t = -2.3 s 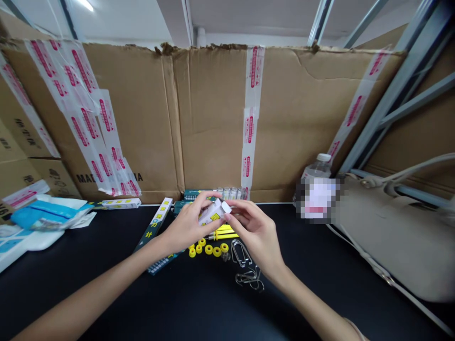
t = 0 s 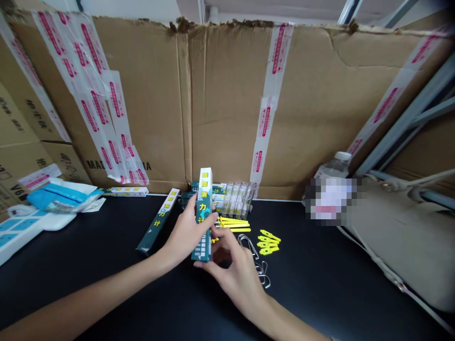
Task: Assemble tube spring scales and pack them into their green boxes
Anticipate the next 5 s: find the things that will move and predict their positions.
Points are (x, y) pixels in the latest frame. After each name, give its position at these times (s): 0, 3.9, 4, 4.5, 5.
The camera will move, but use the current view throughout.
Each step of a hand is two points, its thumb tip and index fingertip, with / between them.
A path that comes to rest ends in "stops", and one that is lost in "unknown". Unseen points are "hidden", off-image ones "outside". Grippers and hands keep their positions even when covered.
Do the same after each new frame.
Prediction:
long green and white box: (204, 214) (167, 205) (162, 221) stops
left hand: (216, 211)/(209, 194) (171, 228)/(178, 215) (188, 246)/(197, 241) (209, 252)/(214, 257) (216, 273)/(222, 277)

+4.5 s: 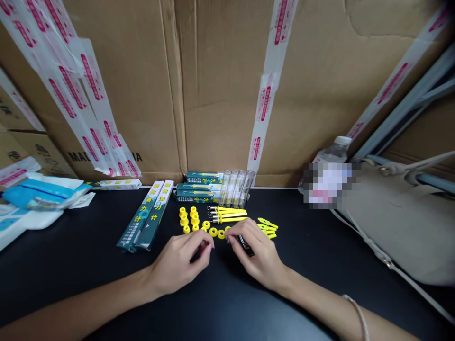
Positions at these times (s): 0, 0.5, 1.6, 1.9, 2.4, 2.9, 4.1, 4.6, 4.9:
left hand: (207, 245)/(211, 249) (214, 265)/(221, 269) (192, 252)/(215, 257) (201, 251)/(218, 257) (204, 255)/(227, 263) (205, 253)/(218, 260) (212, 269)/(209, 283) (218, 264)/(218, 272) unknown
right hand: (232, 240)/(225, 240) (228, 257)/(218, 259) (250, 226)/(246, 229) (255, 217)/(250, 224) (260, 211)/(254, 223) (265, 212)/(258, 223) (258, 216)/(254, 226) (254, 226)/(250, 234) (255, 232)/(251, 236)

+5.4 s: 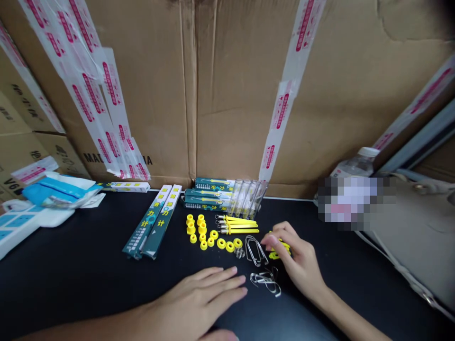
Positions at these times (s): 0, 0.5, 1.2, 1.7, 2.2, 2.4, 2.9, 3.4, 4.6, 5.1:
left hand: outside/(250, 293) (231, 307)/(224, 320) (231, 314)/(221, 330) (230, 310)/(222, 326) (230, 313)/(220, 329) (230, 312)/(221, 327) (231, 313)/(222, 329) (232, 315)/(227, 325) (193, 252)/(200, 268) (194, 256)/(200, 273)
right hand: (270, 237)/(266, 248) (283, 231)/(271, 238) (279, 240)/(267, 246) (278, 242)/(265, 248) (279, 243)/(265, 247) (279, 243)/(266, 251) (278, 247)/(266, 256) (276, 252)/(263, 256) (257, 237)/(250, 232) (254, 233)/(251, 232)

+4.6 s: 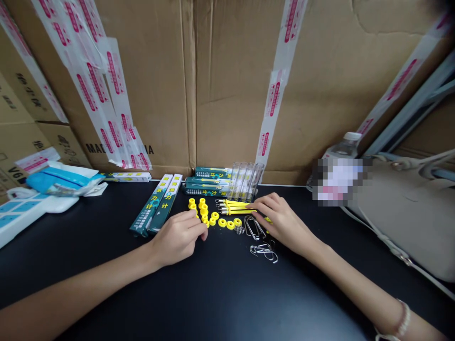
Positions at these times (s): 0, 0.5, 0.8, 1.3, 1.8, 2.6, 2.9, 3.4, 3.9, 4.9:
yellow rod with metal spring: (239, 211) (239, 211) (241, 207) (258, 203) (264, 212) (249, 227) (243, 227) (247, 224) (244, 231) (206, 207)
yellow ring cap: (222, 223) (222, 223) (222, 223) (223, 222) (224, 223) (229, 226) (229, 230) (232, 234) (226, 238) (219, 217)
left hand: (197, 226)/(203, 241) (198, 230)/(204, 245) (201, 222)/(212, 219) (226, 229)/(229, 213) (225, 226)/(231, 219) (231, 232)/(232, 220) (234, 239)/(231, 225) (232, 233)/(235, 227) (236, 248)/(234, 235) (225, 222)/(220, 216)
right hand: (254, 214)/(248, 210) (252, 211)/(249, 211) (258, 208)/(255, 208) (261, 212)/(257, 211) (248, 221)/(247, 219) (241, 225)/(234, 223) (240, 227)/(241, 228) (249, 223)/(243, 225) (244, 231)/(242, 222) (265, 215)/(257, 213)

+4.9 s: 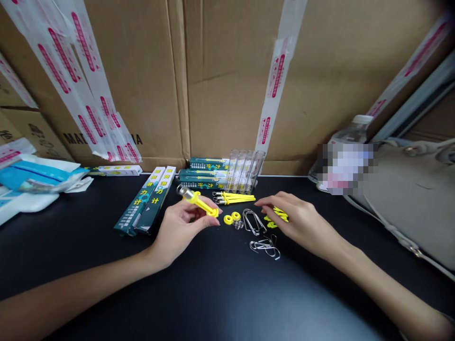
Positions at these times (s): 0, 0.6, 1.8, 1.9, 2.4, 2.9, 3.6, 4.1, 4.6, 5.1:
yellow rod with metal spring: (199, 202) (197, 202) (188, 211) (189, 213) (192, 217) (194, 219) (193, 224) (193, 226) (193, 223) (192, 221)
yellow ring cap: (214, 212) (208, 206) (201, 211) (202, 214) (201, 215) (203, 215) (203, 220) (205, 223) (203, 221) (202, 219)
metal wire hook: hidden hidden hidden (263, 245) (257, 246) (255, 243) (263, 222) (243, 213) (237, 214) (231, 217)
left hand: (221, 218)/(215, 211) (214, 206)/(213, 203) (206, 197)/(210, 212) (208, 201)/(216, 211) (220, 216)/(218, 213) (219, 216)/(217, 214) (220, 222)/(213, 220) (222, 225)/(213, 226) (223, 223)/(214, 223) (221, 224)/(212, 222)
right hand: (265, 208)/(257, 206) (266, 207)/(258, 204) (265, 231)/(261, 232) (266, 242)/(265, 243) (267, 241)/(259, 248) (263, 241)/(258, 245) (255, 224)/(257, 231) (240, 211)/(247, 220) (237, 213)/(242, 222) (234, 215)/(237, 227)

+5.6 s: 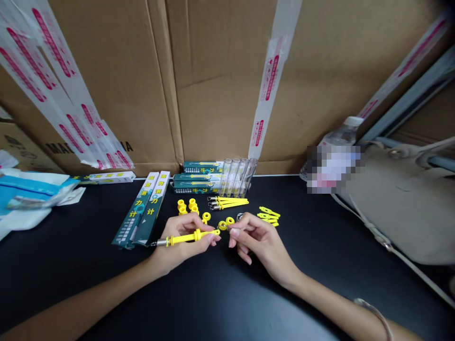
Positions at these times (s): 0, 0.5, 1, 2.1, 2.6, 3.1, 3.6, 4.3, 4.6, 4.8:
yellow rod with metal spring: (188, 238) (188, 239) (185, 238) (188, 241) (189, 240) (189, 238) (199, 223) (203, 226) stops
yellow ring cap: (198, 235) (199, 236) (194, 236) (202, 239) (204, 242) (204, 239) (205, 232) (211, 241) (213, 243) (210, 235)
metal wire hook: (227, 233) (227, 233) (223, 238) (223, 236) (226, 238) (224, 240) (218, 247) (222, 251) (220, 256) (220, 256)
left hand: (217, 237)/(207, 235) (218, 237)/(208, 236) (217, 237)/(210, 238) (223, 246)/(217, 240) (223, 249)/(218, 247) (225, 255)/(220, 240) (222, 242)/(215, 235) (227, 250)/(224, 246) (227, 250)/(224, 251) (225, 246)/(218, 240)
right hand: (232, 232)/(234, 236) (230, 233)/(232, 240) (228, 246)/(226, 248) (231, 235)/(228, 239) (236, 241)/(226, 226) (240, 241)/(226, 233) (227, 246)/(220, 242) (231, 248)/(221, 248) (233, 244)/(225, 252) (231, 252)/(222, 243)

